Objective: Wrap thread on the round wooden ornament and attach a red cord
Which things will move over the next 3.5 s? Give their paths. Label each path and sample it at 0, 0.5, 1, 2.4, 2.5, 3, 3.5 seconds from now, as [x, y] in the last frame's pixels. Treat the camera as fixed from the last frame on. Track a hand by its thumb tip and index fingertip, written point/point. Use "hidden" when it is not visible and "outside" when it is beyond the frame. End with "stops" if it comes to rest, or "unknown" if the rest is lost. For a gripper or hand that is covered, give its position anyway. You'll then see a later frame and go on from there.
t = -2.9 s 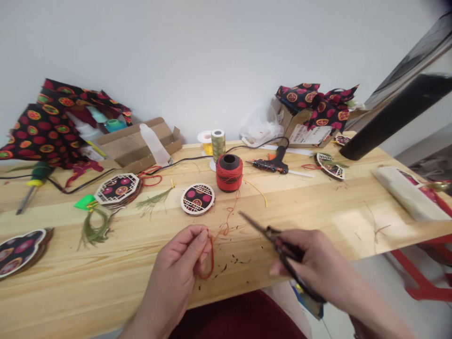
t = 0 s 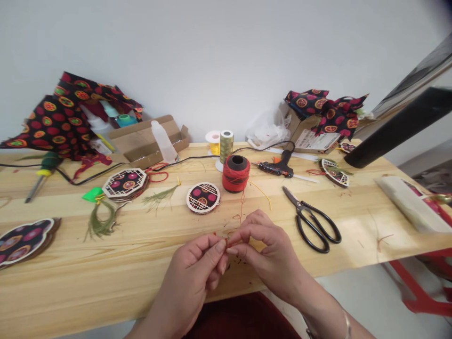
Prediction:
red cord: [227, 247] [228, 248] [231, 254] [235, 245] [235, 245] [233, 253] [224, 264]
thin red thread: [241, 212] [242, 213] [243, 211] [243, 212] [243, 212] [244, 210] [247, 203]
left hand: [229, 239]/[225, 262] [229, 240]/[227, 266] [230, 247]/[233, 271] [236, 249]/[237, 264] [236, 248]/[237, 263] [234, 250]/[239, 267] [215, 241]/[216, 238]
right hand: [231, 246]/[230, 248] [234, 244]/[231, 250] [235, 250]/[228, 247] [243, 230]/[242, 240] [246, 228]/[240, 236] [233, 244]/[236, 253] [231, 236]/[213, 227]

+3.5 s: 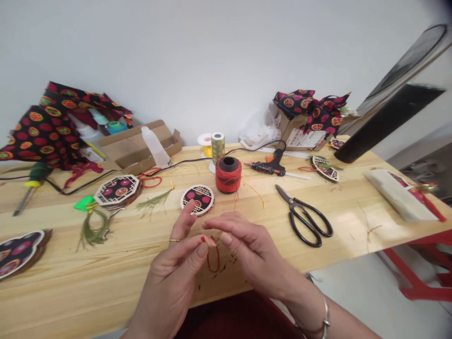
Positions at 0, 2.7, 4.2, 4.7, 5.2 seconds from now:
red cord: [216, 264] hidden [196, 243] [226, 258] [219, 268]
thin red thread: [237, 203] hidden [258, 204] [258, 208] [256, 209]
right hand: [223, 237]/[205, 228] [233, 235]/[209, 228] [247, 228]/[247, 240] [235, 271]/[233, 283] [230, 265]/[228, 278]

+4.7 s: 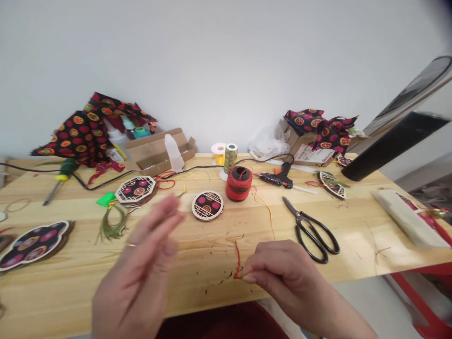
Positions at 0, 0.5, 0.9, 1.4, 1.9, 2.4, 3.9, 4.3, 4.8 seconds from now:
black-handled scissors: [306, 224] [306, 224] [306, 224] [300, 219] [304, 224] [279, 281] [253, 272] [254, 272] [287, 241]
red cord: [238, 262] [231, 271] [225, 277] [219, 285] [217, 290] [215, 289] [215, 292] [216, 292] [209, 287]
thin red thread: [270, 217] [267, 218] [267, 217] [264, 229] [265, 229] [264, 229] [259, 224] [259, 225] [247, 232]
left hand: [192, 246]/[197, 224] [230, 275]/[249, 260] [230, 268]/[236, 282] [224, 251]/[228, 259] [223, 249]/[227, 252] [221, 247]/[224, 250] [220, 250]/[222, 266] [219, 248]/[224, 255] [209, 239]/[210, 241]
right hand: [247, 274]/[245, 286] [240, 269]/[238, 282] [241, 255]/[242, 267] [299, 223]/[300, 221] [317, 238]/[313, 229] [280, 319]/[281, 298] [257, 300]/[252, 313] [256, 299]/[252, 313] unknown

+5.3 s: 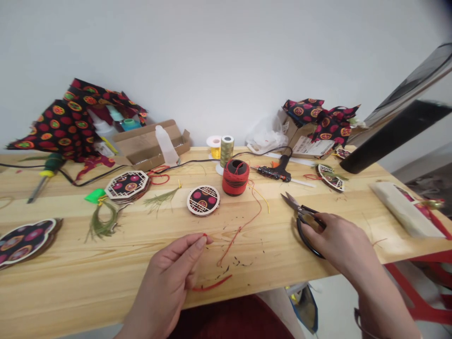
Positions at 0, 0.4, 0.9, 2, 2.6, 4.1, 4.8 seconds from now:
red cord: [205, 288] [206, 290] [206, 292] [201, 278] [209, 284] [213, 244] [213, 244]
thin red thread: [242, 227] [242, 227] [237, 230] [246, 231] [254, 217] [250, 220] [251, 221]
left hand: [206, 240]/[208, 241] [209, 242]/[211, 246] [210, 245]/[214, 248] [198, 229]/[202, 230] [211, 242]/[217, 244] [213, 236]/[224, 246] [215, 236]/[225, 245]
right hand: [304, 221]/[313, 226] [273, 226]/[266, 225] [249, 224]/[245, 231] [266, 239]/[261, 249] [227, 253]/[210, 224] [221, 257]/[220, 261] [219, 258]/[219, 265]

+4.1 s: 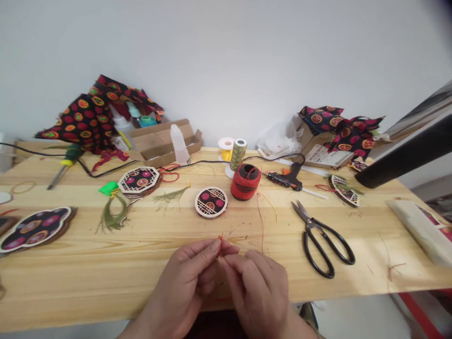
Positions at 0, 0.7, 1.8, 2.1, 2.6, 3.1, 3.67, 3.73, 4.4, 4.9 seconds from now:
red cord: [220, 250] [221, 249] [228, 300] [230, 306] [232, 275] [230, 267] [230, 274] [231, 274] [230, 271] [210, 243]
thin red thread: [262, 229] [263, 231] [262, 222] [262, 220] [262, 216] [259, 218] [258, 218] [258, 219] [260, 213] [259, 225]
left hand: [221, 241]/[231, 253] [223, 242]/[232, 252] [234, 258]/[227, 292] [234, 258]/[235, 291] [235, 256]/[234, 288] [234, 258]/[234, 285] [232, 252]/[232, 283] [234, 253]/[231, 285] [229, 261]/[236, 262] [213, 244]/[218, 238]
right hand: [228, 264]/[227, 268] [226, 265]/[225, 272] [231, 263]/[234, 266] [235, 249]/[242, 261] [240, 242]/[245, 258] [248, 235]/[238, 247] [239, 253]/[246, 263] [239, 252]/[245, 261] [244, 244]/[234, 238] [220, 252]/[203, 243]

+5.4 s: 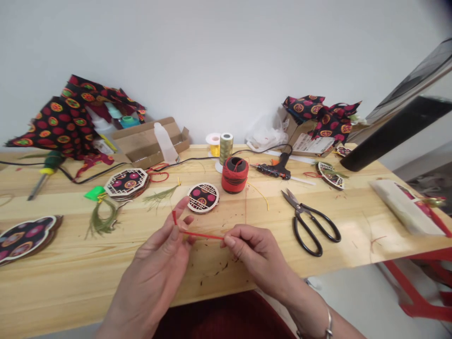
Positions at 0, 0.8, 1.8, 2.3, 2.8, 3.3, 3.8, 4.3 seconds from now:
red cord: [200, 235] [174, 227] [198, 243] [201, 228] [218, 229] [227, 241] [216, 243] hidden
thin red thread: [246, 212] [246, 208] [254, 210] [259, 206] [258, 203] [254, 203] [254, 205] [254, 207]
right hand: [226, 239]/[230, 257] [247, 218]/[245, 231] [216, 244]/[212, 254] [247, 225]/[245, 235] [240, 237]/[237, 248] [237, 238]/[232, 249] [236, 208]/[228, 201] [182, 191]/[182, 197]

